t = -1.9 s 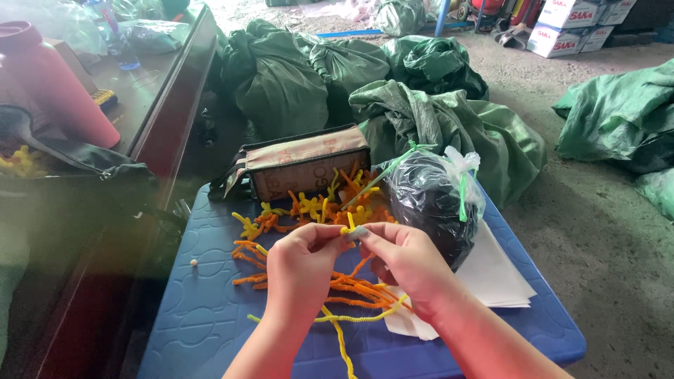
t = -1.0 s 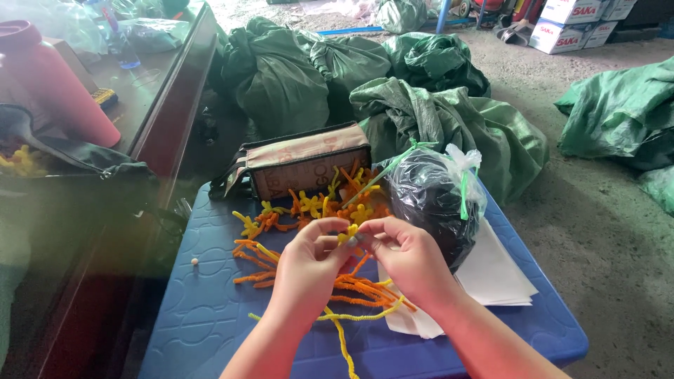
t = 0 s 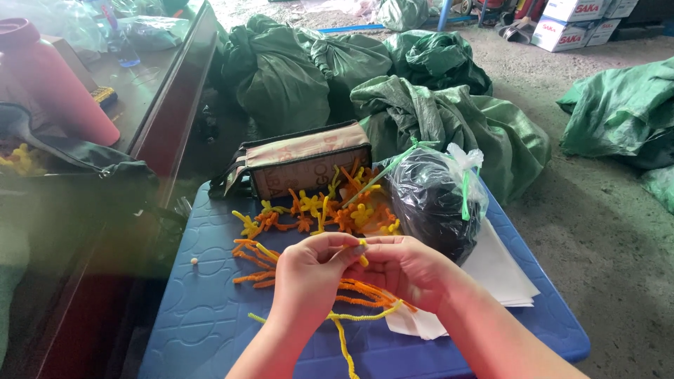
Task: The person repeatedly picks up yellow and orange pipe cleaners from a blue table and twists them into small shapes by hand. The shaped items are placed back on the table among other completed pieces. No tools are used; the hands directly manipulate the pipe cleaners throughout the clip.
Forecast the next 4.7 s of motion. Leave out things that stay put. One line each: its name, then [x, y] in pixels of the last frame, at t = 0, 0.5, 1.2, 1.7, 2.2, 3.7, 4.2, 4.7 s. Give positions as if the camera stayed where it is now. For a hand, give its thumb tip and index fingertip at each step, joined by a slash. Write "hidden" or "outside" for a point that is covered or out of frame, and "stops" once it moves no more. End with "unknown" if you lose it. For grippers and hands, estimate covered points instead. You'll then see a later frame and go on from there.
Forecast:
yellow pipe cleaner: [362, 252] [329, 224] [317, 232] [326, 231] [336, 232] stops
left hand: [361, 249]/[360, 245] [325, 222]/[323, 217] [315, 231]/[312, 228] [324, 241]/[323, 233] [334, 243]/[333, 234] [319, 231]/[331, 234] [325, 232]/[333, 233] [334, 240]/[333, 229]
right hand: [361, 253]/[350, 250] [347, 243]/[345, 238] [318, 250]/[315, 252] [339, 243]/[333, 249] [348, 237]/[351, 249] [347, 225]/[344, 228] [344, 232]/[340, 232] [343, 239]/[337, 234]

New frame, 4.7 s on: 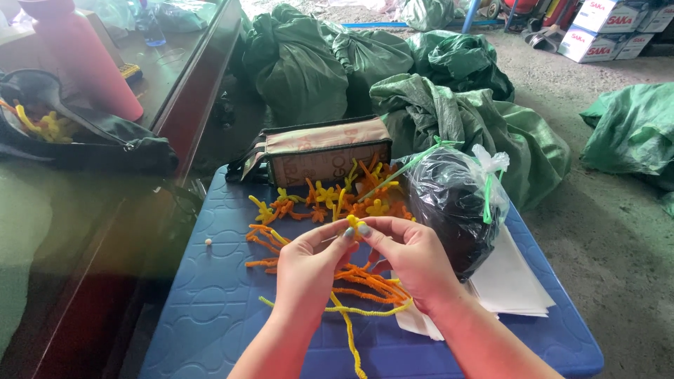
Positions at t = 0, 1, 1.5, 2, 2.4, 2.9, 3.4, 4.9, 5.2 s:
yellow pipe cleaner: [355, 224] [349, 193] hidden hidden hidden hidden hidden hidden hidden
orange pipe cleaner: hidden hidden hidden [304, 237] [437, 133] [351, 248] [362, 245] [362, 254] [357, 239]
left hand: [354, 231]/[352, 220] [334, 243]/[325, 227] [319, 268]/[317, 254] [315, 268]/[314, 265] [317, 269]/[314, 267] [293, 237]/[303, 232] [359, 252]/[369, 264] [367, 252]/[370, 267] [353, 227]/[363, 238]
right hand: [362, 231]/[355, 226] [364, 201]/[356, 187] [343, 278]/[340, 263] [357, 248]/[353, 247] [398, 200]/[398, 204] [402, 218]/[394, 208] [399, 224]/[390, 217] [381, 238]/[377, 235] [376, 246]/[371, 238]

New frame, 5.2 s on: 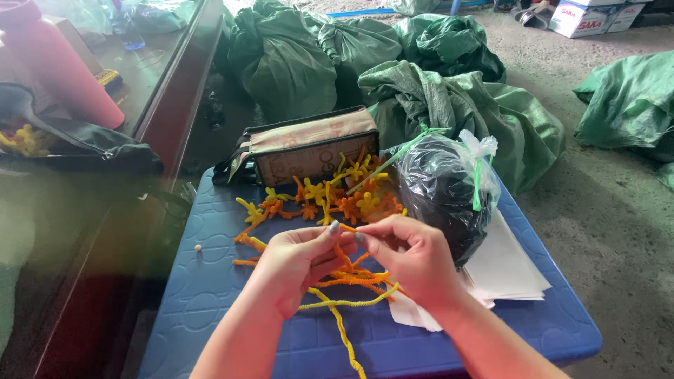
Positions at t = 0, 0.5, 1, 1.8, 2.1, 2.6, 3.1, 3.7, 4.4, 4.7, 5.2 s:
orange pipe cleaner: [344, 237] [347, 230] [345, 235] [342, 234] [346, 241] [348, 242] [345, 242] [348, 244] [350, 243] [351, 242] [354, 254]
left hand: [339, 224]/[351, 235] [339, 214]/[348, 218] [337, 216]/[346, 217] [333, 233]/[346, 223] [336, 227]/[348, 224] [340, 227]/[350, 218] [331, 223]/[341, 220] [339, 227]/[343, 234] [341, 221]/[345, 227] stops
right hand: [364, 243]/[358, 235] [352, 248]/[349, 234] [341, 254]/[346, 240] [348, 252]/[343, 251] [348, 258]/[340, 244] [352, 259]/[343, 246] [351, 258]/[344, 243] [355, 260]/[348, 247] [351, 248]/[347, 240] [357, 240]/[348, 243] [341, 253]/[344, 243]

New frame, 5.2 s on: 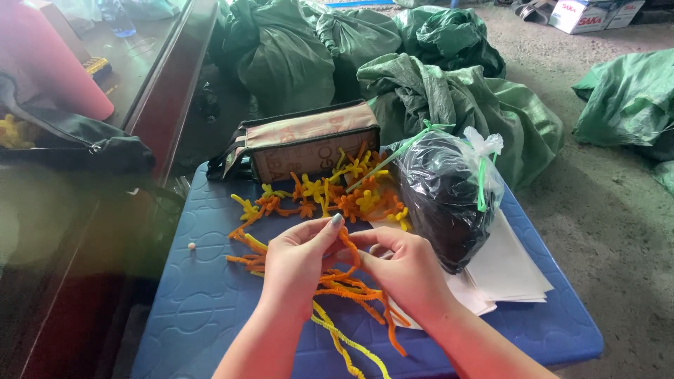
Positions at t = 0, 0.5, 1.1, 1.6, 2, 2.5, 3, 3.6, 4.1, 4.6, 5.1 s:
orange pipe cleaner: [354, 255] [356, 268] [357, 270] [361, 275] [360, 179] [342, 170] [360, 178] [352, 221] [349, 227] [343, 247] [346, 246]
left hand: [340, 216]/[346, 223] [340, 217]/[348, 225] [336, 222]/[343, 226] [340, 222]/[342, 225] [341, 233]/[349, 238] [338, 224]/[345, 229] [340, 227]/[345, 235] [332, 219]/[339, 219] [331, 217]/[336, 220] [332, 222]/[331, 216] [336, 226]/[325, 205]
right hand: [340, 254]/[343, 243] [359, 233]/[361, 231] [353, 241]/[346, 228] [348, 237]/[349, 231] [345, 241]/[347, 246] [343, 245]/[336, 236] [350, 219]/[344, 213] [355, 228]/[354, 221] [343, 255]/[339, 239] [355, 242]/[361, 216] [361, 239]/[354, 234]

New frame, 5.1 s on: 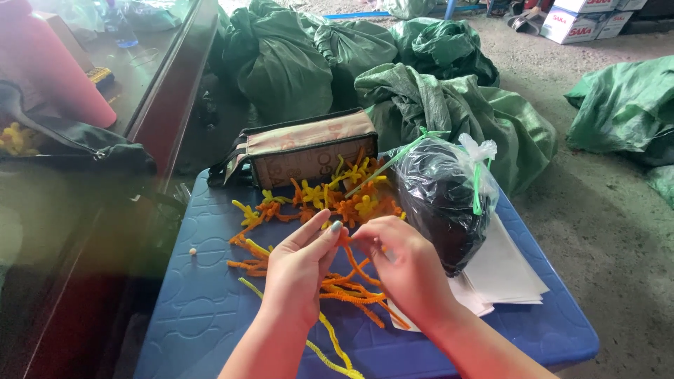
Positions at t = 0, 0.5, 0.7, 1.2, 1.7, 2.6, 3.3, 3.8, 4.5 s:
orange pipe cleaner: [349, 251] [348, 267] [356, 278] [364, 283] [353, 291] [362, 205] [354, 239] [363, 246] [344, 250]
left hand: [339, 231]/[327, 211] [342, 235]/[334, 221] [342, 237]/[337, 222] [342, 239]/[348, 232] [350, 242]/[362, 239] [350, 237]/[350, 234] [352, 242]/[357, 248] [349, 233]/[355, 232] [340, 224]/[349, 225]
right hand: [363, 243]/[356, 239] [354, 253]/[349, 244] [354, 249]/[351, 243] [356, 251]/[349, 245] [357, 257]/[357, 251] [345, 250]/[342, 249] [361, 231]/[360, 230] [357, 241]/[356, 236] [349, 264]/[345, 246]

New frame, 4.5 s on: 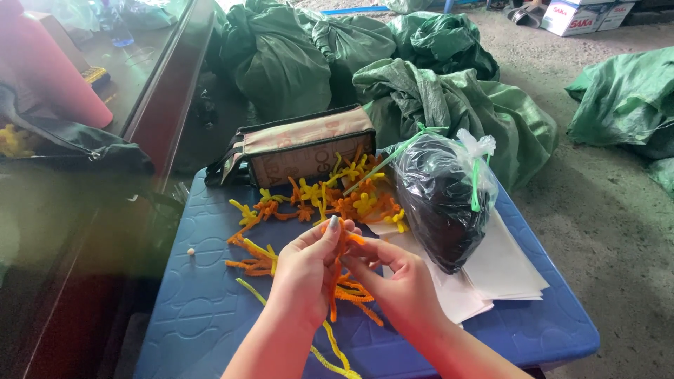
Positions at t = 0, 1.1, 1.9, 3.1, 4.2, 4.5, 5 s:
orange pipe cleaner: [341, 247] [335, 271] [346, 214] [350, 255] [355, 258] [351, 242] [349, 246]
left hand: [337, 222]/[347, 222] [340, 233]/[338, 222] [340, 239]/[335, 228] [353, 259]/[354, 252] [347, 244]/[356, 247] [339, 235]/[345, 234] [335, 237]/[327, 222]
right hand: [346, 262]/[343, 244] [347, 250]/[343, 243] [342, 247]/[338, 250] [354, 248]/[356, 253] [368, 261]/[348, 258] [349, 259]/[344, 250] [348, 269]/[340, 254]

